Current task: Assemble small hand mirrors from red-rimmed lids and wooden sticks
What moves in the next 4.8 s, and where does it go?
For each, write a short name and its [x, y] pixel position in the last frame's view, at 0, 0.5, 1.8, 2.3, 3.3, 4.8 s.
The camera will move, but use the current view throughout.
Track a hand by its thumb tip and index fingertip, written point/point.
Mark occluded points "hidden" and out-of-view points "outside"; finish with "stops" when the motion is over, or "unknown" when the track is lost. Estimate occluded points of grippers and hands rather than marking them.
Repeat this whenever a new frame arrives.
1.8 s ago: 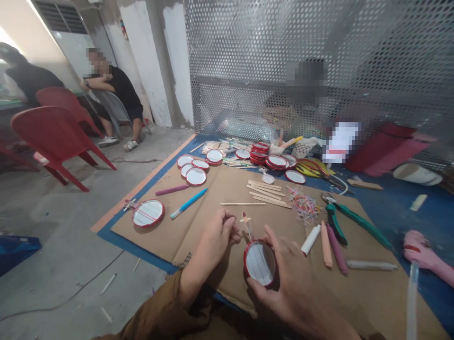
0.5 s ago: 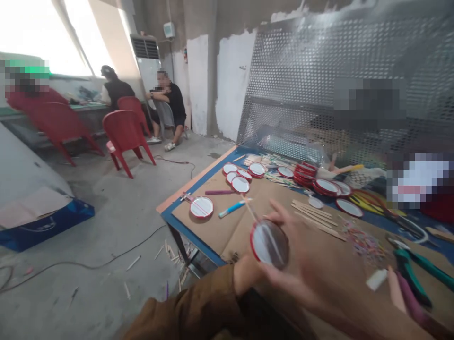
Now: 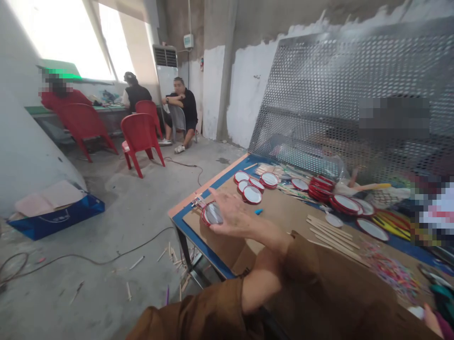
red-rimmed white lid: [252, 195] [252, 195] [314, 252] [326, 277] [324, 286] [321, 284]
right hand: [213, 223]/[207, 191] [240, 209]/[237, 194] [325, 268]/[317, 263] [331, 294]/[331, 280] [337, 272]/[324, 269] [323, 281]/[323, 258]

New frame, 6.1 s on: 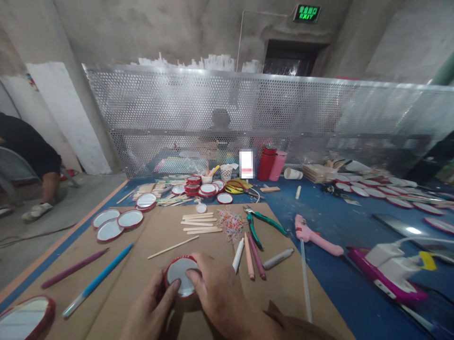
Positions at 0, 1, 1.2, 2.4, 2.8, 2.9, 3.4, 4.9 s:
red-rimmed white lid: [182, 276] [178, 274] [183, 272] [183, 264] [183, 265] [183, 265] [183, 265] [192, 299]
right hand: [192, 271]/[187, 262] [187, 277]/[185, 272] [196, 267]/[194, 273] [209, 239]/[206, 239] [195, 235]/[193, 238] [194, 234]/[193, 237] [230, 238]/[226, 238] [220, 202]/[224, 200]

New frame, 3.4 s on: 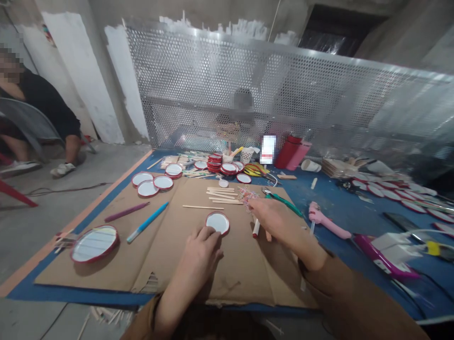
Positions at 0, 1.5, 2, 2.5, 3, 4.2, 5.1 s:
red-rimmed white lid: [217, 224] [222, 248] [216, 258] [213, 260] [211, 254] hidden [201, 230]
small thin rubber band: hidden hidden [215, 220] [211, 230] [211, 231] [211, 235] [197, 249]
left hand: [217, 250]/[224, 240] [209, 234]/[209, 236] [216, 231]/[211, 221] [219, 232]/[212, 226] [215, 229]/[207, 237] unknown
right hand: [253, 210]/[249, 210] [241, 180]/[244, 179] [220, 216]/[218, 221] [213, 229]/[212, 230] [212, 233]/[211, 232] [212, 235]/[213, 243] [207, 264]/[195, 263]

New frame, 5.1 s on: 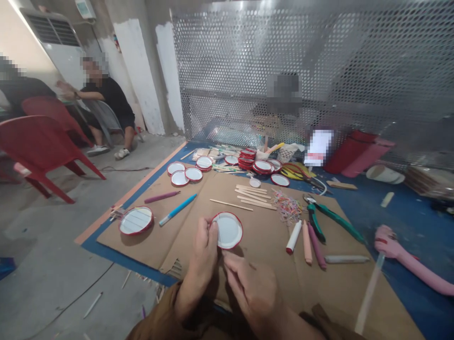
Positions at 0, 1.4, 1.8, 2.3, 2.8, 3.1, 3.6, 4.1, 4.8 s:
red-rimmed white lid: [227, 230] [233, 253] [235, 255] [237, 254] [230, 243] [231, 242] [226, 238] [226, 238] [238, 249]
small pink rubber band: hidden [266, 220] [237, 234] [238, 236] [231, 254] [233, 252] [240, 255] [240, 256] [236, 232]
left hand: [217, 220]/[217, 225] [235, 237]/[231, 235] [238, 238]/[238, 229] [233, 235]/[232, 239] [219, 227]/[219, 230] [218, 227]/[219, 229] [214, 224]/[214, 227] [211, 224]/[212, 227] [233, 234]/[227, 229]
right hand: [230, 268]/[218, 262] [268, 215]/[266, 220] [244, 235]/[241, 243] [249, 240]/[248, 251] [241, 269]/[246, 284] [245, 263]/[248, 278] [240, 251]/[245, 262] [238, 253]/[244, 261] [243, 239]/[239, 241]

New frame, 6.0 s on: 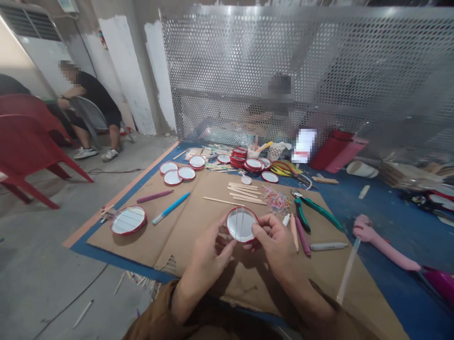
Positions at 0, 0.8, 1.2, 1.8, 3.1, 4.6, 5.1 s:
red-rimmed white lid: [242, 225] [241, 227] [231, 251] [232, 251] [228, 253] [216, 236] [224, 242]
small yellow rubber band: hidden hidden hidden hidden [234, 229] [220, 241] hidden
left hand: [234, 241]/[231, 216] [235, 240]/[227, 215] [232, 235]/[231, 238] [231, 234]/[235, 238] [226, 230]/[227, 233] [203, 220]/[205, 224] [217, 224]/[217, 227]
right hand: [248, 220]/[254, 227] [246, 224]/[250, 230] [277, 206]/[275, 211] [292, 200]/[290, 203] [239, 224]/[237, 228] [226, 244]/[232, 250] [233, 229]/[229, 231]

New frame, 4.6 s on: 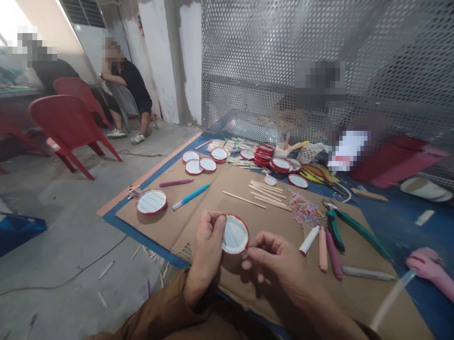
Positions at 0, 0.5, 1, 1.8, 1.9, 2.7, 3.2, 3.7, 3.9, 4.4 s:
red-rimmed white lid: [233, 234] [243, 242] [244, 253] stops
small green rubber band: hidden hidden hidden hidden [301, 217] [271, 232] [269, 238] [251, 231] [253, 228] [247, 231]
left hand: [222, 215]/[223, 219] [236, 222]/[236, 225] [247, 232]/[245, 235] [248, 235]/[247, 239] [250, 236]/[249, 241] [250, 238]/[249, 241] [248, 236]/[248, 239] [247, 233]/[247, 221] [248, 235]/[251, 225] [244, 233]/[245, 238]
right hand: [245, 245]/[250, 252] [255, 231]/[248, 231] [310, 218]/[307, 222] [309, 212]/[309, 219] [303, 212]/[303, 217] [281, 226]/[277, 230] [273, 229]/[271, 233] [257, 233]/[255, 239] [261, 230]/[260, 238] [255, 233]/[250, 234]

